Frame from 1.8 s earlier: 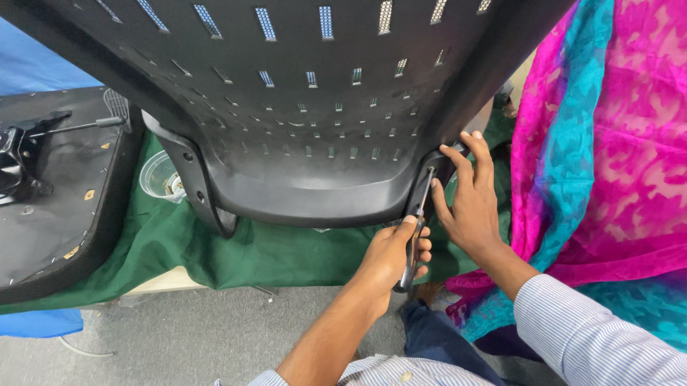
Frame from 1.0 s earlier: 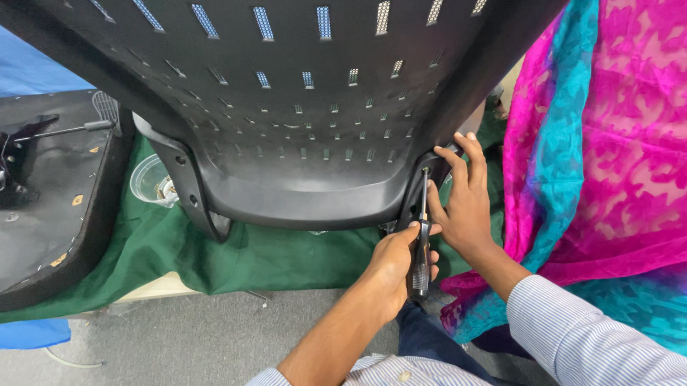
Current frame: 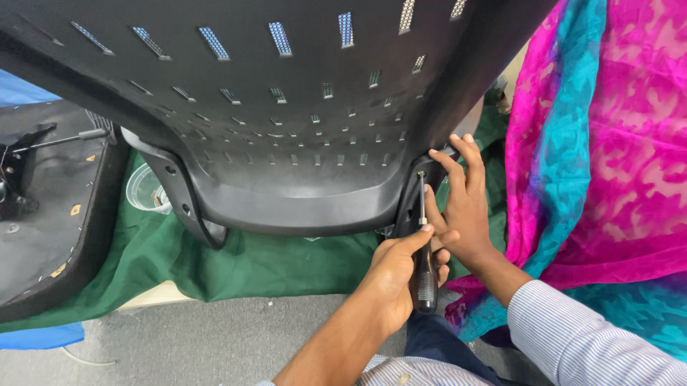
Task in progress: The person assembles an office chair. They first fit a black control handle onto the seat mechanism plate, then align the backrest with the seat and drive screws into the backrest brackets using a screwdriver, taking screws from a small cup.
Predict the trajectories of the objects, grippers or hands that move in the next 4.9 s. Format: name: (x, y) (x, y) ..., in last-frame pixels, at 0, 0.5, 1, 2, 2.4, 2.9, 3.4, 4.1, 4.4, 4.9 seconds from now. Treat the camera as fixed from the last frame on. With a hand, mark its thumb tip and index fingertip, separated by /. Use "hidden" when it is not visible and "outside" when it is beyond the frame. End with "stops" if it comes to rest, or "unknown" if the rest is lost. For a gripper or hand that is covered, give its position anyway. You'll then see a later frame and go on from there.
black-handled screwdriver: (424, 244) (415, 244) (414, 244) (412, 245) (403, 242) (421, 246) (430, 243) (422, 243) stops
left hand: (426, 225)/(441, 233) (424, 225)/(421, 249) (409, 222)/(434, 241) (408, 228)/(438, 233) (412, 230)/(415, 241) (413, 228)/(440, 240) (437, 238)/(442, 245) (427, 241)/(433, 249) (412, 235)/(433, 246) (419, 236)/(434, 252)
right hand: (427, 188)/(435, 155) (429, 189)/(436, 154) (430, 190)/(438, 155) (426, 187)/(430, 175) (420, 193)/(444, 169) (415, 196)/(430, 181) (417, 192)/(428, 181) (421, 185)/(440, 171) stops

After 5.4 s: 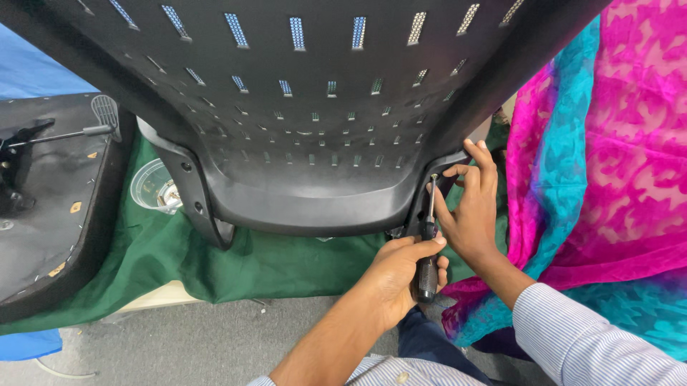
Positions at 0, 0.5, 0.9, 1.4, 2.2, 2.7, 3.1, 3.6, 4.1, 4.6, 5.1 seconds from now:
black-handled screwdriver: (428, 239) (425, 238) (432, 240) (425, 240) (418, 241) (416, 246) (376, 240) (356, 235) (350, 261) (327, 264) (343, 253)
small brass screw: (434, 177) (434, 177) (434, 177) (434, 177) (434, 177) (435, 183) (441, 179) (351, 227) (320, 247) hidden hidden
left hand: (442, 236)/(442, 245) (419, 225)/(435, 239) (431, 228)/(445, 238) (444, 232)/(442, 245) (429, 228)/(427, 245) (424, 237)/(426, 250) (406, 241)/(391, 253) (354, 238)/(344, 228) (326, 251)/(320, 231) (177, 214)/(173, 214) (199, 221)/(190, 214)
right hand: (432, 185)/(451, 173) (434, 186)/(450, 175) (432, 186)/(452, 171) (433, 188)/(452, 172) (433, 188)/(449, 176) (433, 189)/(444, 179) (436, 186)/(448, 177) (363, 220)/(349, 225) (330, 241)/(324, 252) (323, 264)/(308, 238) (335, 246)/(321, 231)

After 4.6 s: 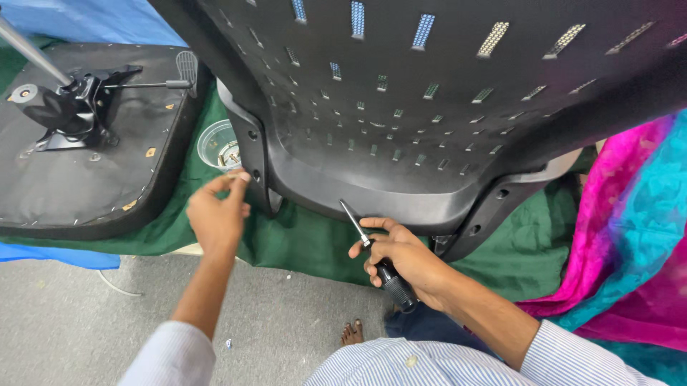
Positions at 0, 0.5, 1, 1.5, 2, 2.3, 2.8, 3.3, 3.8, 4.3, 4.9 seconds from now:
black-handled screwdriver: (376, 256) (395, 249) (436, 260) (475, 300) (471, 287) (467, 286) (456, 278) (452, 272) stops
left hand: (244, 177)/(240, 176) (259, 188)/(253, 179) (387, 238)/(388, 229) (445, 273)/(443, 267) (474, 306)/(450, 326) (482, 329)/(456, 342) (450, 296)/(446, 320) (453, 292)/(434, 316) (460, 299)/(429, 307) (463, 299)/(434, 309) (456, 310)/(429, 300)
right hand: (373, 256)/(361, 226) (389, 241)/(375, 223) (439, 257)/(423, 249) (483, 289)/(460, 278) (477, 274)/(459, 269) (468, 273)/(454, 271) (528, 209)/(584, 171) (510, 187)/(541, 125) (507, 183)/(543, 126) stops

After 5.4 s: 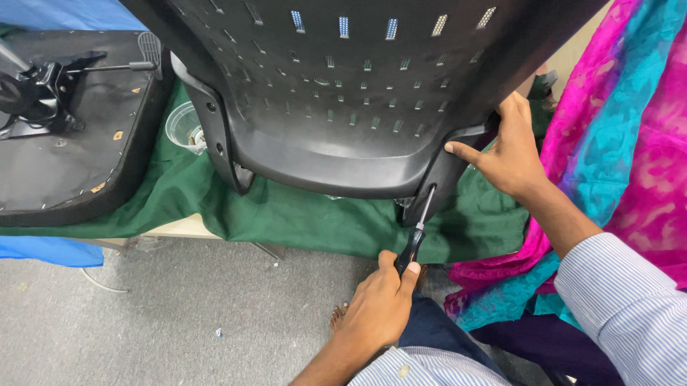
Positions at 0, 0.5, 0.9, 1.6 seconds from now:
left hand: (413, 265)/(395, 272) (408, 258)/(401, 276) (415, 254)/(410, 268) (419, 254)/(421, 265)

